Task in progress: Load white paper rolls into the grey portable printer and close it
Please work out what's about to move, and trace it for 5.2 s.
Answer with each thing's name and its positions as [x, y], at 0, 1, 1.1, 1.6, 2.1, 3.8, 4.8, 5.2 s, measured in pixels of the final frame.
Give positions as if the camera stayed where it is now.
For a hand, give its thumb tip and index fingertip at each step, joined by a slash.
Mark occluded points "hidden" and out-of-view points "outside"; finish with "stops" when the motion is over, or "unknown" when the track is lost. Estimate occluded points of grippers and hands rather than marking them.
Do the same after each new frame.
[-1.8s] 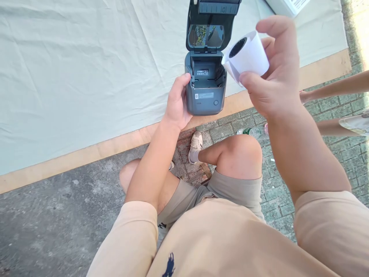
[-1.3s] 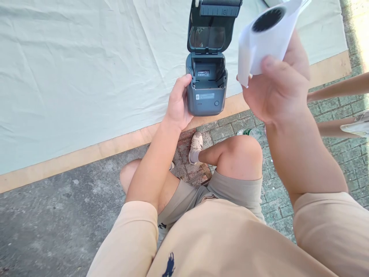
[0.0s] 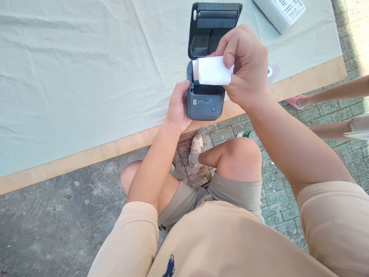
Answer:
grey portable printer: [206, 88] [206, 86] [206, 86] [204, 82] [208, 89] [186, 86] [192, 84] [198, 88]
white paper roll with wide black core: [214, 71] [221, 59] [217, 69] [203, 86] [209, 100] [185, 100] [194, 87] [200, 95]
left hand: [184, 77]/[203, 83] [192, 79]/[201, 84] [193, 78]/[201, 83] [193, 77]/[199, 82] [208, 100]/[196, 79] [164, 85]/[181, 86] [169, 81]/[190, 83] [186, 85]/[192, 86]
right hand: [202, 70]/[228, 71] [222, 81]/[226, 55] [224, 82]/[221, 66] [208, 91]/[206, 93] unknown

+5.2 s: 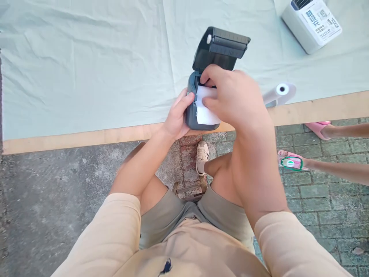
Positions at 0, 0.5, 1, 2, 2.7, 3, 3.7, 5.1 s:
white paper roll with wide black core: [208, 102] [256, 55] [255, 56] [245, 77] stops
white paper roll with narrow core: [278, 94] [278, 94] [278, 94] [278, 94] [279, 61] [266, 48] [210, 79] [199, 89]
left hand: [192, 89]/[199, 90] [182, 82]/[202, 86] [182, 83]/[202, 85] [181, 82]/[201, 86] [184, 80]/[206, 84] [183, 81]/[202, 87] [185, 82]/[203, 85] [195, 90]/[200, 89]
right hand: [208, 100]/[203, 85] [265, 50]/[248, 41] [239, 54]/[249, 56] [270, 99]/[309, 66] [277, 64]/[274, 52] [266, 43]/[268, 26] [211, 92]/[204, 67] [200, 97]/[192, 101]

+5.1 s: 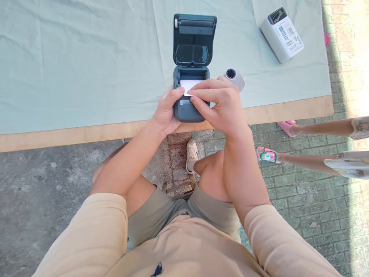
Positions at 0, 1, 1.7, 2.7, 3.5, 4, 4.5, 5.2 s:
grey portable printer: [192, 87] [197, 93] [191, 92] [200, 96] [195, 90] [197, 90] [195, 91] [195, 94]
white paper roll with wide black core: [234, 79] [234, 79] [234, 79] [234, 79] [234, 79] [234, 79] [247, 61] [205, 86]
white paper roll with narrow core: [191, 87] [197, 111] [192, 108] [202, 106] [261, 76] [252, 84] stops
left hand: [187, 88]/[192, 87] [198, 112]/[189, 84] [174, 81]/[186, 85] [194, 101]/[194, 90] [183, 89]/[196, 86] [184, 87]/[198, 85] [184, 90]/[196, 86] [188, 97]/[190, 87]
right hand: [192, 95]/[184, 99] [198, 83]/[211, 51] [202, 94]/[204, 58] [202, 105]/[201, 87] [248, 76]/[258, 67] [234, 82]/[246, 64] [252, 71]/[265, 44] [207, 96]/[199, 84]

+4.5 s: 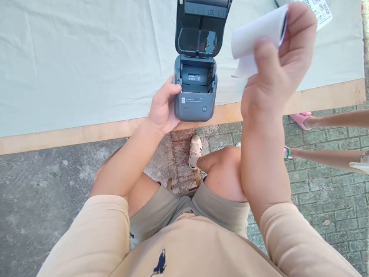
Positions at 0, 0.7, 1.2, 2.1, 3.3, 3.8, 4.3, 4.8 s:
grey portable printer: [195, 82] [195, 85] [195, 82] [202, 90] [196, 85] [203, 89] [199, 84] [193, 80]
white paper roll with wide black core: [261, 35] [206, 75] [193, 80] [201, 107] [197, 84] [205, 98] [227, 63] [242, 60]
left hand: [182, 81]/[196, 75] [187, 89]/[189, 77] [181, 80]/[189, 77] [202, 110]/[183, 60] [183, 79]/[193, 79] [196, 94]/[195, 81] [183, 83]/[190, 79] [177, 74]/[186, 83]
right hand: [266, 50]/[284, 11] [209, 87]/[199, 72] [195, 83]/[192, 90] [263, 44]/[248, 27] [206, 66]/[195, 71] [203, 99]/[200, 78] [229, 72]/[226, 45] [228, 57]/[231, 54]

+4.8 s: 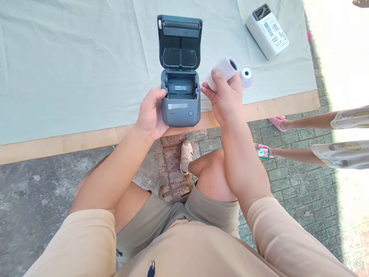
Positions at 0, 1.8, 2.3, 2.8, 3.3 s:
grey portable printer: [180, 91] [183, 90] [185, 95] [184, 94] [183, 100]
white paper roll with wide black core: [223, 74] hidden hidden [208, 79] hidden
white paper roll with narrow core: [246, 78] [219, 67] [194, 97] [182, 102] [180, 117]
left hand: [166, 85]/[175, 93] [170, 88]/[176, 91] [178, 97]/[178, 89] [183, 105]/[178, 87] [164, 87]/[177, 89]
right hand: [211, 72]/[214, 68] [213, 77]/[217, 45] [194, 98]/[187, 91] [209, 82]/[209, 93] [180, 101]/[182, 72]

